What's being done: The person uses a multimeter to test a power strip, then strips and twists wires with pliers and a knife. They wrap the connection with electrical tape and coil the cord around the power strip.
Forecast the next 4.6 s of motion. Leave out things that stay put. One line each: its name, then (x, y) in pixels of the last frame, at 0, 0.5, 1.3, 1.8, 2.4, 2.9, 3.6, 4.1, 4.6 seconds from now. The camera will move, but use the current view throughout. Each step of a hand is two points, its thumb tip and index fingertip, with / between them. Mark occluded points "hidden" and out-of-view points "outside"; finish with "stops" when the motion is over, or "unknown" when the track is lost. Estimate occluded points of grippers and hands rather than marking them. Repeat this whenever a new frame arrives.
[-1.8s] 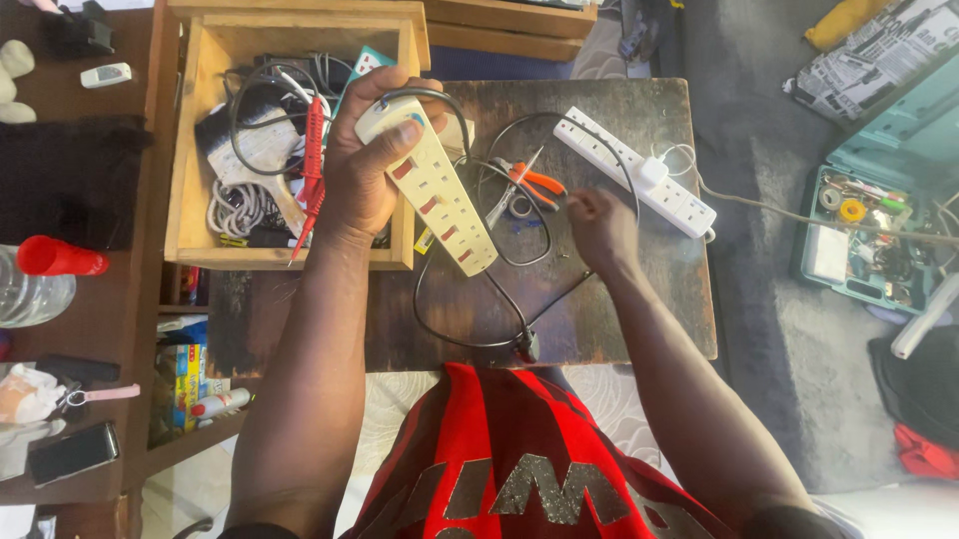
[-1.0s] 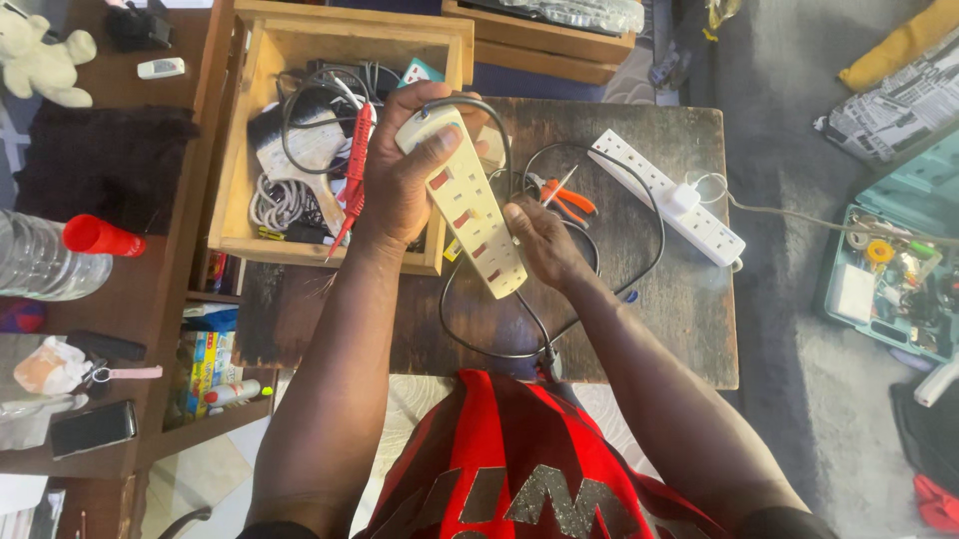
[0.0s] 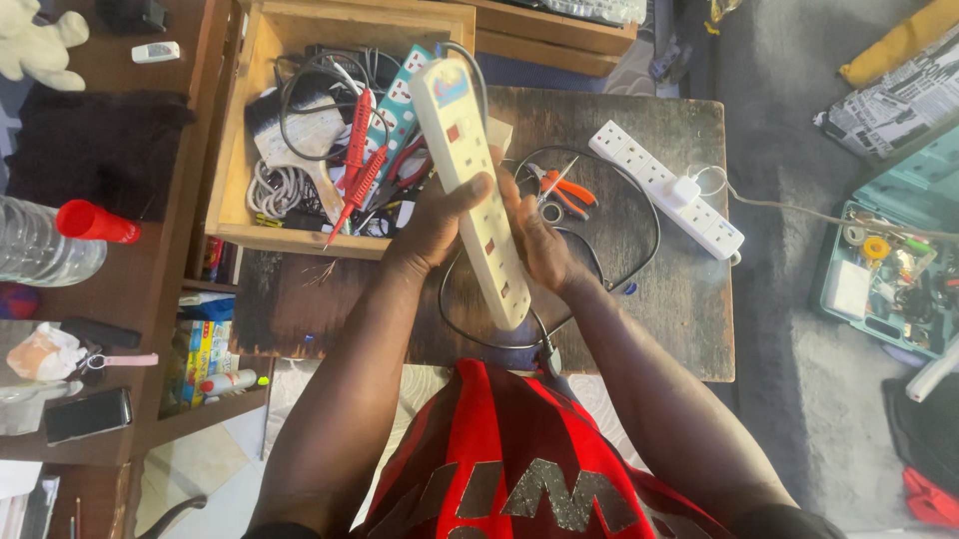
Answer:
cream power strip with black cord: (475, 195) (416, 140) (466, 173) (468, 242) (471, 238) (391, 152) (384, 125) (480, 215) (483, 269)
left hand: (484, 182)/(497, 150) (426, 115)/(434, 95) (511, 153)/(494, 142) (482, 197)/(499, 216) (469, 216)/(502, 215) (343, 118)/(412, 110) (374, 85)/(401, 84) (484, 164)/(513, 167) (497, 236)/(527, 247)
right hand: (534, 204)/(487, 203) (505, 265)/(498, 255) (503, 246)/(489, 242) (491, 240)/(484, 219) (512, 209)/(512, 193) (566, 238)/(592, 209) (511, 293)/(517, 273) (508, 235)/(496, 214) (564, 184)/(570, 165)

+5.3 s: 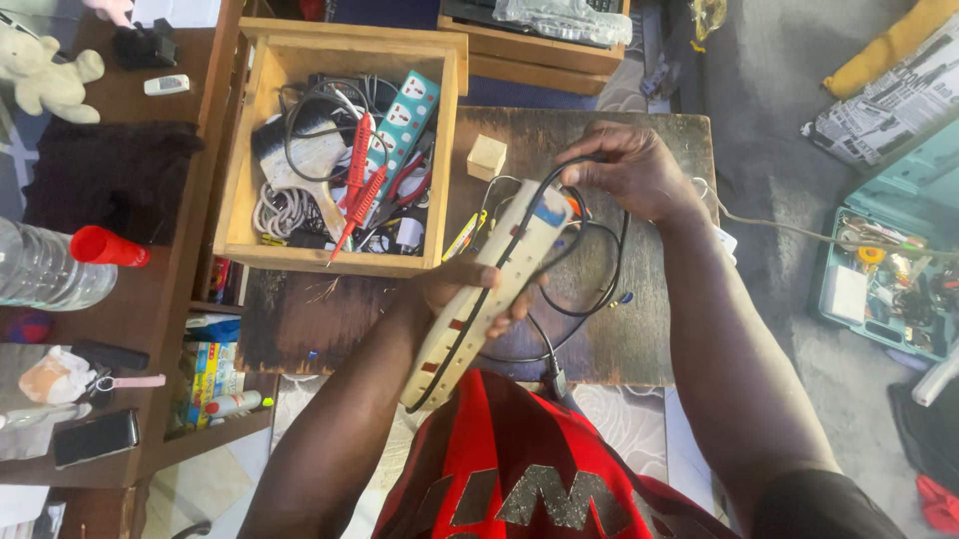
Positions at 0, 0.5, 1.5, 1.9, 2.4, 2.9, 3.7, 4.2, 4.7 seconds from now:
cream power strip with black cord: (489, 293) (497, 300) (504, 295) (500, 278) (516, 267) (504, 244) (449, 176) (400, 149) (332, 115)
left hand: (490, 277)/(536, 278) (502, 285)/(551, 283) (508, 281)/(540, 271) (507, 277)/(525, 219) (522, 267)/(540, 253) (510, 237)/(526, 219) (447, 159)/(470, 138) (387, 126)/(409, 102) (319, 97)/(331, 70)
right hand: (565, 178)/(560, 161) (578, 168)/(564, 166) (556, 157)/(524, 183) (550, 160)/(528, 183) (546, 141)/(525, 160) (544, 184)/(530, 177) (539, 246)/(494, 241) (479, 293)/(498, 288) (496, 290)/(483, 311)

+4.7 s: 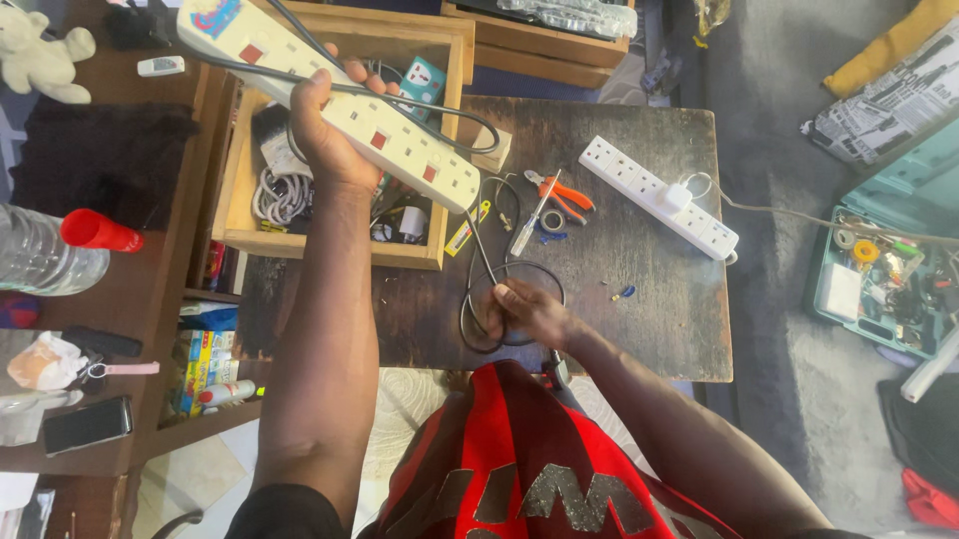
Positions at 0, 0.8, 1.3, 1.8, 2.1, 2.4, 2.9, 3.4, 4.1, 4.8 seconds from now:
cream power strip with black cord: (333, 99) (451, 210) (472, 271) (490, 290) (494, 293) (508, 288) (504, 274) (505, 258) (497, 252) (502, 235)
left hand: (320, 79)/(332, 51) (467, 208)/(477, 201) (491, 230)/(519, 256) (486, 246)/(538, 279) (512, 281)/(536, 273) (519, 284)/(544, 280) (516, 258)/(539, 251) (525, 232)/(534, 223) (528, 248)/(530, 243) (522, 235)/(531, 211)
right hand: (497, 282)/(484, 303) (531, 213)/(506, 193) (533, 202)/(529, 181) (549, 175)/(562, 166) (558, 146)/(569, 158) (570, 125)/(548, 169) (553, 188)/(531, 185) (583, 172)/(528, 176) (555, 168)/(527, 171) (581, 151)/(520, 163)

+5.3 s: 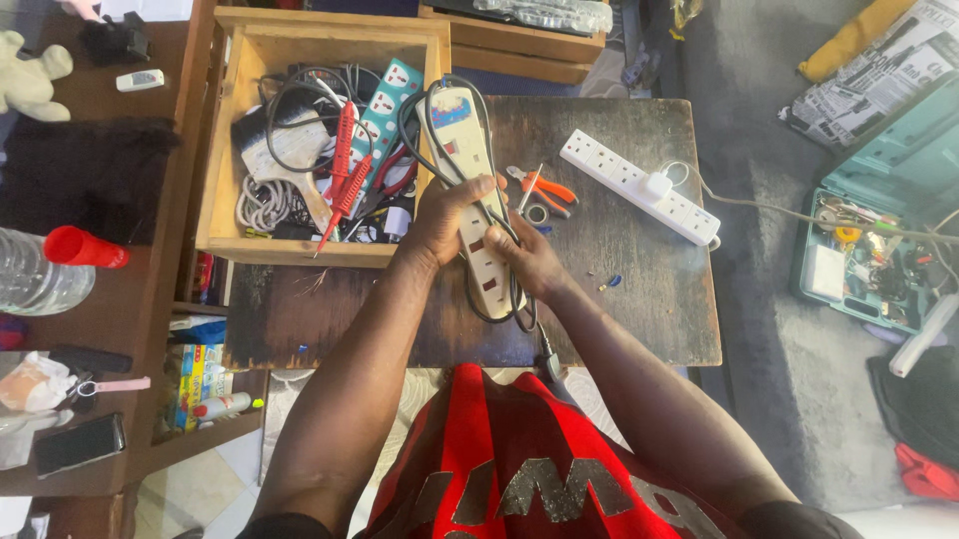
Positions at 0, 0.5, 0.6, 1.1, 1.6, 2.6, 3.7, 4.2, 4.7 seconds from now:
cream power strip with black cord: (472, 201) (481, 199) (482, 185) (459, 132) (420, 117) (486, 183) (476, 223) (491, 189) (511, 248)
left hand: (487, 183)/(497, 178) (487, 171)/(511, 170) (479, 158)/(502, 149) (465, 110)/(465, 95) (444, 110)/(437, 90) (466, 151)/(485, 145) (451, 174)/(476, 174) (485, 159)/(490, 153) (529, 222)/(538, 210)
right hand: (493, 231)/(487, 210) (551, 214)/(482, 221) (554, 199)/(501, 195) (464, 261)/(468, 249) (484, 238)/(500, 262) (547, 207)/(530, 210) (532, 221)/(522, 213) (491, 289)/(496, 310) (519, 262)/(533, 250)

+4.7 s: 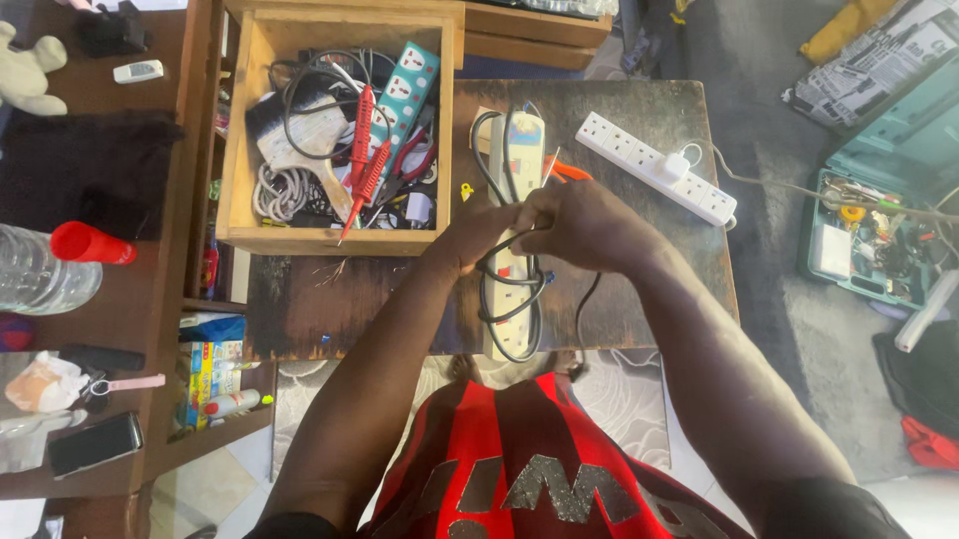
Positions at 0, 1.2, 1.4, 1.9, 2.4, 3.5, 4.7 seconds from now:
cream power strip with black cord: (514, 234) (501, 287) (498, 290) (489, 297) (474, 287) (510, 254) (519, 261)
left hand: (531, 207)/(540, 195) (517, 274)/(534, 280) (515, 284)/(539, 284) (509, 310)/(514, 281) (504, 270)/(508, 251) (483, 201)/(500, 204) (536, 277)/(535, 277)
right hand: (524, 247)/(537, 234) (528, 257)/(517, 231) (536, 247)/(523, 211) (552, 211)/(549, 201) (496, 238)/(494, 230) (544, 260)/(529, 250) (533, 284)/(512, 283)

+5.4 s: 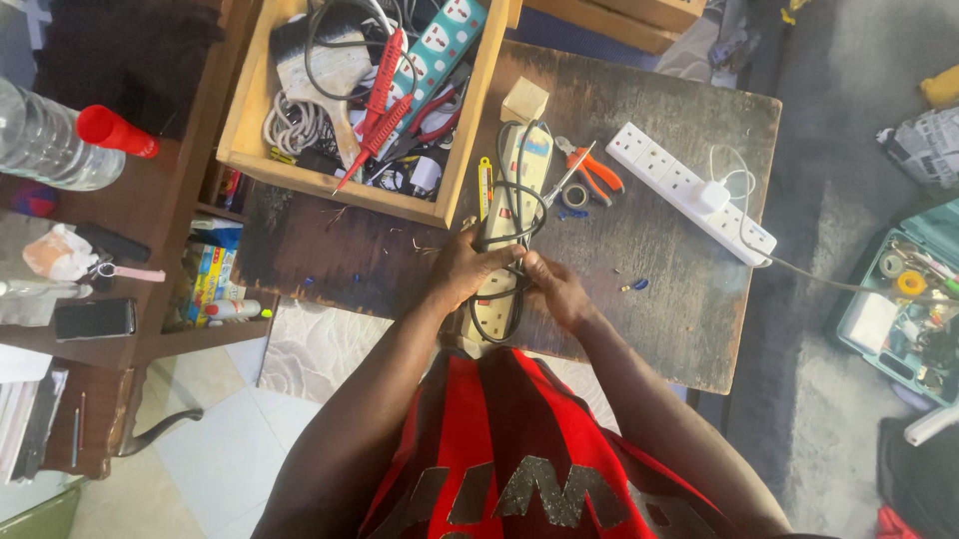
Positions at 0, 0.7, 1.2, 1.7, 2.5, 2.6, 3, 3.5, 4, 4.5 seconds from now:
cream power strip with black cord: (505, 237) (518, 244) (551, 249) (594, 266) (590, 274) (583, 273) (573, 262) (567, 283) (569, 270) (573, 269)
roll of blue electrical tape: (575, 195) (589, 204) (613, 238) (670, 263) (665, 278) (662, 275) (640, 262) (616, 274) (601, 267) (597, 258)
left hand: (521, 252)/(514, 240) (525, 253)/(519, 227) (563, 257)/(556, 238) (607, 277)/(590, 247) (609, 287)/(591, 236) (604, 285)/(587, 235) (596, 273)/(570, 224) (586, 291)/(579, 247) (574, 288)/(568, 233) (577, 259)/(577, 229)
right hand: (534, 257)/(519, 260) (579, 222)/(580, 203) (602, 251)/(604, 246) (649, 266)/(655, 258) (657, 281)/(630, 256) (660, 272)/(629, 256) (644, 258)/(625, 240) (609, 272)/(603, 255) (597, 262)/(595, 249) (598, 252)/(593, 242)

